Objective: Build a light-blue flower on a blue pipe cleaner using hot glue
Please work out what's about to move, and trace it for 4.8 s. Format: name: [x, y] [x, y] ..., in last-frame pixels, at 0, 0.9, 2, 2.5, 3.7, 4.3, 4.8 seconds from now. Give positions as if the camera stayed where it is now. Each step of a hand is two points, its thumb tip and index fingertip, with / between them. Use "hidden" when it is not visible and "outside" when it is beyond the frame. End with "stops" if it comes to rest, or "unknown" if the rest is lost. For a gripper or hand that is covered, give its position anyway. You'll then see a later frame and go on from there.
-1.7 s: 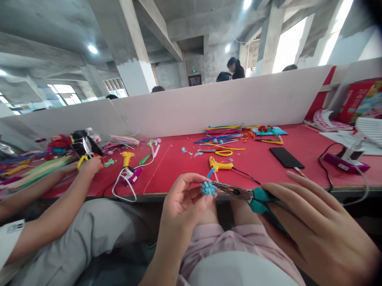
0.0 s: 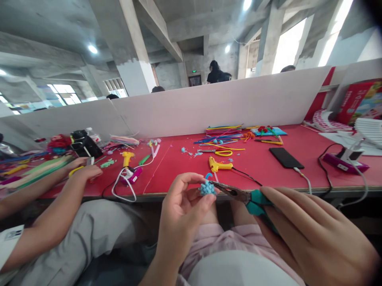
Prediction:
teal-handled pliers: [254, 200] [256, 208] [255, 207] [253, 208] [258, 202] [255, 206] [255, 210]
left hand: [215, 191]/[204, 183] [207, 193]/[199, 180] [203, 191]/[194, 178] [208, 193]/[197, 179] [204, 190]/[198, 182] [206, 194]/[201, 183] [202, 195]/[199, 183]
right hand: [267, 223]/[257, 208] [268, 224]/[257, 221] [263, 227]/[261, 229] [261, 228]/[259, 230] [269, 225]/[263, 216] [263, 226]/[258, 226] [263, 230]/[248, 218]

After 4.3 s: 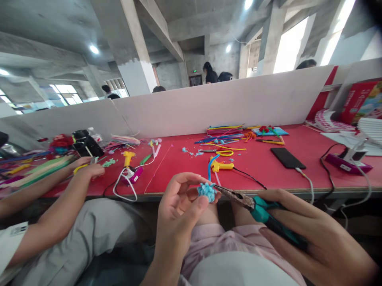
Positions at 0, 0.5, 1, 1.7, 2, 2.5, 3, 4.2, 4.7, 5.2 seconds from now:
light-blue flower on a blue pipe cleaner stem: [207, 192] [206, 196] [207, 194] [206, 191] [206, 189] [213, 188] [218, 190] [230, 193] [228, 177] [207, 150]
teal-handled pliers: [257, 207] [256, 210] [258, 207] [258, 203] [254, 197] [254, 200] [249, 180] [240, 179] [235, 174] [252, 155]
left hand: [207, 194]/[201, 182] [203, 195]/[200, 183] [208, 195]/[202, 183] [207, 193]/[200, 180] [211, 194]/[202, 181] [212, 198]/[216, 182] [210, 186]/[213, 181] [232, 195]/[226, 184] [219, 177]/[221, 170] [202, 145]/[207, 144]
right hand: [264, 226]/[259, 226] [265, 231]/[249, 218] [269, 229]/[261, 218] [268, 222]/[266, 218] [265, 213]/[262, 207] [263, 218]/[266, 228] [245, 195]/[242, 196] [233, 194]/[232, 194] [231, 185]/[229, 187] [254, 163]/[254, 167]

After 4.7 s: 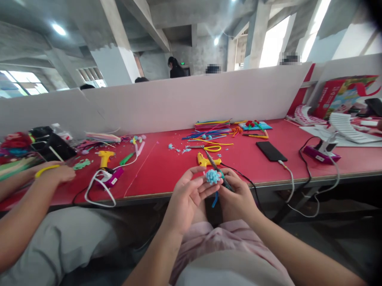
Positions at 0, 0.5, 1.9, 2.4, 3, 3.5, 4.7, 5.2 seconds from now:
light-blue flower on a blue pipe cleaner stem: [213, 177] [192, 147] [204, 123] [207, 130] [203, 126] [200, 125] [206, 135] [203, 135]
teal-handled pliers: [220, 174] [241, 156] [224, 138] stops
yellow hot glue gun: [204, 161] [204, 161] [204, 161] [204, 161] [204, 161] [204, 161] [216, 124] [219, 122]
left hand: [203, 178]/[205, 169] [187, 141]/[192, 140] [204, 119]/[202, 117] [208, 126]/[207, 124] [205, 125]/[207, 127] [202, 127]/[202, 131] [210, 138]/[208, 141] [203, 136]/[202, 134]
right hand: [217, 184]/[215, 186] [240, 158]/[241, 162] [207, 129]/[206, 130] [208, 133]/[207, 136] [206, 135]/[206, 139] [209, 144]/[211, 150] [207, 133]/[211, 135] [213, 132]/[214, 137]

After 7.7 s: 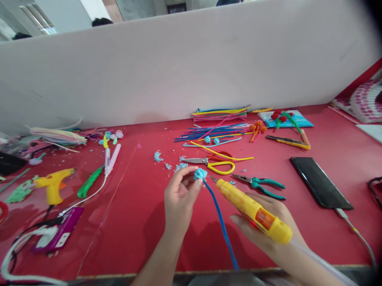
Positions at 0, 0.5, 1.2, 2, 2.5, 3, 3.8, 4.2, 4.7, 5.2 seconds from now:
light-blue flower on a blue pipe cleaner stem: [200, 174] [199, 170] [211, 176] [218, 187] stops
yellow hot glue gun: [255, 213] [205, 206] [211, 209] stops
left hand: [203, 178]/[197, 169] [200, 173]/[196, 167] [211, 179]/[209, 171] [221, 191]/[220, 181] [223, 192]/[221, 181] [223, 191]/[221, 180] [223, 192]/[221, 180] [224, 192]/[223, 181] [222, 196]/[221, 181] [221, 195]/[224, 181]
right hand: [231, 212]/[244, 220] [212, 214]/[206, 203] [234, 182]/[232, 186] [223, 188]/[230, 195] [222, 188]/[229, 195] [229, 190]/[227, 195] [230, 189]/[228, 194] [231, 189]/[229, 194] [233, 196]/[228, 193] [230, 195]/[228, 199]

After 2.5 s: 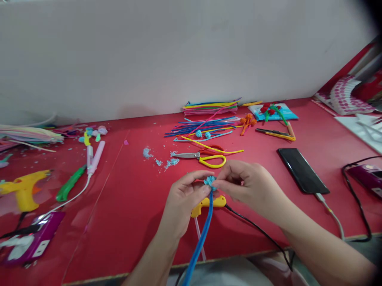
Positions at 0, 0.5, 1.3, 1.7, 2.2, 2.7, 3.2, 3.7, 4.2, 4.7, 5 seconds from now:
light-blue flower on a blue pipe cleaner stem: [210, 182] [211, 182] [211, 182] [211, 183] [210, 183] [208, 182] [207, 180] [196, 170] [203, 175] [207, 172] [209, 170]
left hand: [214, 187]/[212, 175] [214, 186]/[212, 174] [213, 187]/[212, 175] [214, 187]/[214, 176] [212, 191]/[212, 176] [212, 190]/[214, 176] [208, 188]/[213, 175] [198, 177]/[199, 166] [203, 181]/[204, 170] [205, 175]/[208, 166] [205, 177]/[208, 164]
right hand: [213, 183]/[220, 189] [220, 184]/[218, 189] [221, 184]/[218, 189] [222, 183]/[220, 188] [223, 190]/[219, 187] [221, 189]/[219, 193] [219, 187]/[217, 192] [213, 168]/[211, 171] [210, 186]/[209, 181] [211, 174]/[215, 172] [213, 172]/[211, 166]

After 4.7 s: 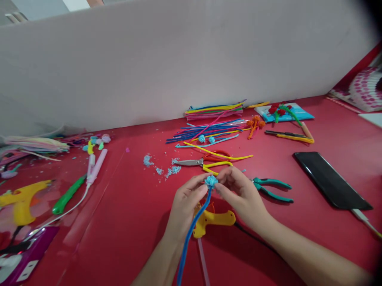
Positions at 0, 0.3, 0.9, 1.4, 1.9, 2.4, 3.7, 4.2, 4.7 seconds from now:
light-blue flower on a blue pipe cleaner stem: [211, 182] [212, 180] [232, 160] [230, 162] [215, 177] [209, 189] [170, 180] [172, 181] [203, 195]
yellow hot glue gun: [205, 220] [205, 220] [205, 220] [205, 220] [205, 220] [205, 220] [205, 220] [207, 206] [233, 179]
left hand: [208, 186]/[212, 175] [208, 188]/[212, 173] [187, 175]/[185, 173] [184, 171]/[181, 194] [211, 190]/[210, 171] [202, 187]/[206, 181] [166, 184]/[170, 171] [171, 191]/[167, 174] [197, 201]/[193, 180]
right hand: [216, 184]/[220, 183] [217, 183]/[215, 175] [236, 162]/[237, 156] [234, 164]/[234, 158] [220, 184]/[218, 174] [218, 192]/[209, 183] [219, 214]/[217, 212] [225, 211]/[216, 203] [208, 194]/[217, 192]

